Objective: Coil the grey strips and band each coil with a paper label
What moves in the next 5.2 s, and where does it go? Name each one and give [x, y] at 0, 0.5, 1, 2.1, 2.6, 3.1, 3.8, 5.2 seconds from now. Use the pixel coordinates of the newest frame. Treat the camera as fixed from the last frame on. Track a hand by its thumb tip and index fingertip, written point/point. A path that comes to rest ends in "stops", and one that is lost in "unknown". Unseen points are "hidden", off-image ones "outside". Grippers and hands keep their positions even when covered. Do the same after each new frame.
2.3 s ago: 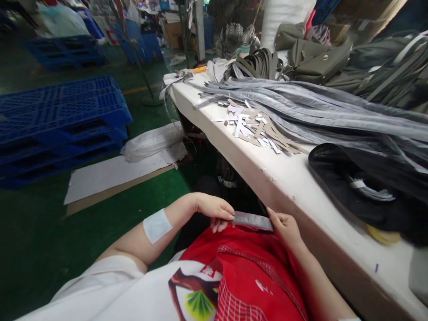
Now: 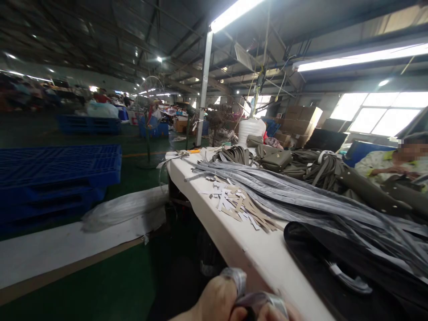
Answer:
grey plastic-wrapped strip: [239, 287] [220, 267] [244, 306] [244, 283] [237, 283] [239, 274] [250, 306] hidden
left hand: [241, 301]/[244, 287] [223, 275]/[237, 267] [240, 278]/outside [252, 300]/[242, 305] [230, 246]/[246, 287] [244, 285]/[236, 283] [239, 270]/[251, 292] outside

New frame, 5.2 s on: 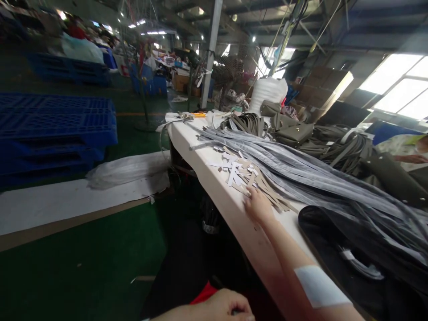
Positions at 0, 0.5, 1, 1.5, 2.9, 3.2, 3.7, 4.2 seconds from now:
white and tan paper label: hidden [263, 196] [279, 230] [279, 230] outside outside outside outside
white and tan paper label: hidden [263, 196] [278, 228] [278, 229] [285, 235] stops
right hand: [247, 197]/[247, 191] [271, 209]/[266, 211] [291, 241]/[288, 245] [292, 240]/[288, 244] outside outside outside outside

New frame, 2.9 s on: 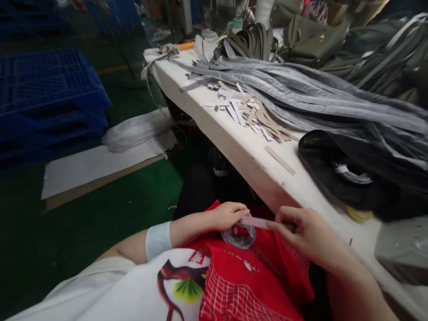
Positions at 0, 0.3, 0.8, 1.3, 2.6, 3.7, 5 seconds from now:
grey plastic-wrapped strip: [239, 235] [239, 234] [238, 234] [242, 240] [237, 230] [276, 226] [258, 204]
white and tan paper label: [258, 223] [252, 235] [255, 227] [255, 227] [248, 222] [273, 225] [262, 208]
left hand: [251, 212]/[251, 221] [251, 214]/[253, 223] [250, 217]/[253, 225] [258, 227]/[253, 234] [255, 229]/[251, 222] [282, 221]/[270, 221] [264, 204]/[260, 207]
right hand: [273, 220]/[281, 229] [257, 238]/[262, 245] [257, 228]/[258, 232] [257, 212]/[253, 228] [258, 234]/[248, 223] [421, 279]/[405, 283] [260, 216]/[255, 220]

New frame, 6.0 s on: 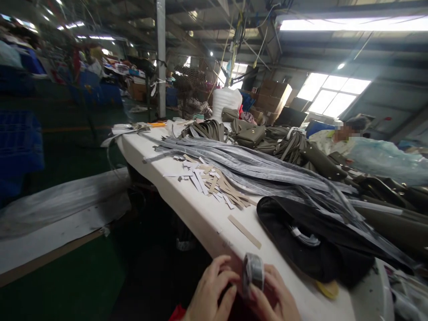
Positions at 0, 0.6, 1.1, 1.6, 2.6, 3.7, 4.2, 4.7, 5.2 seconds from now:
grey plastic-wrapped strip: [253, 276] [286, 222] [291, 226] [297, 231] stops
grey plastic-wrapped strip: hidden hidden [264, 185] [293, 180] [295, 248] [285, 260] [273, 294] [252, 285] [243, 296]
left hand: [234, 286]/[237, 278] [229, 205]/[224, 196] [226, 206]/[223, 200] [226, 206]/[223, 200] [204, 189]/[219, 200] outside outside outside [191, 278]/[197, 297]
right hand: [257, 280]/[252, 274] [280, 212]/[284, 215] [254, 192]/[254, 194] [291, 179]/[294, 185] [368, 312]/[378, 319] [351, 197]/[342, 206] [242, 301]/[225, 286] [260, 274]/[245, 260] outside/[225, 288]

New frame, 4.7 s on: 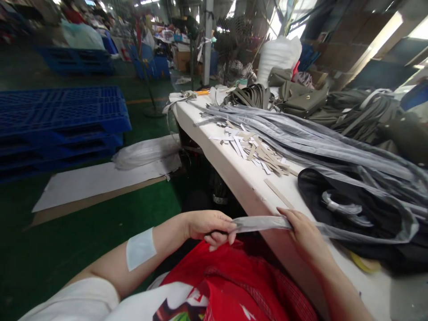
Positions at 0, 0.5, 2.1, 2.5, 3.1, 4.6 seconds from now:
grey plastic-wrapped strip: [281, 223] [275, 218] [284, 210] [296, 189] [223, 175] [246, 207]
left hand: [236, 227]/[232, 242] [238, 194]/[242, 206] [200, 187]/[189, 211] [165, 164]/[158, 176] [185, 174]/[181, 186] [242, 188]/[256, 208]
right hand: [288, 223]/[275, 211] [275, 240]/[257, 218] unknown

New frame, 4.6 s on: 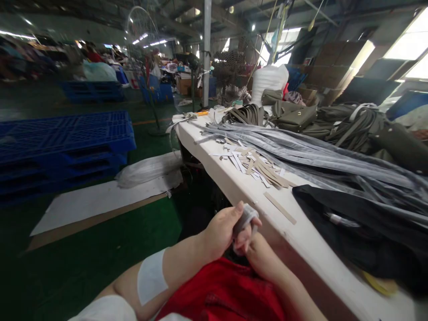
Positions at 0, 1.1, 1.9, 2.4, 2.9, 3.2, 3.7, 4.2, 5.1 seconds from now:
grey plastic-wrapped strip: [245, 223] [248, 222] [243, 214] [248, 243] [252, 236] [255, 298] [241, 299] [242, 293] [239, 296]
white and tan paper label: [280, 208] [280, 208] [280, 208] [280, 208] [280, 208] [280, 208] [280, 208] [280, 208] [282, 198]
right hand: [235, 245]/[229, 245] [262, 245]/[255, 259] [247, 256]/[243, 269] [263, 239]/[256, 245] [260, 240]/[249, 234] [255, 286]/[254, 291] [247, 307]/[242, 303] [252, 273]/[253, 278] [289, 208]/[285, 207]

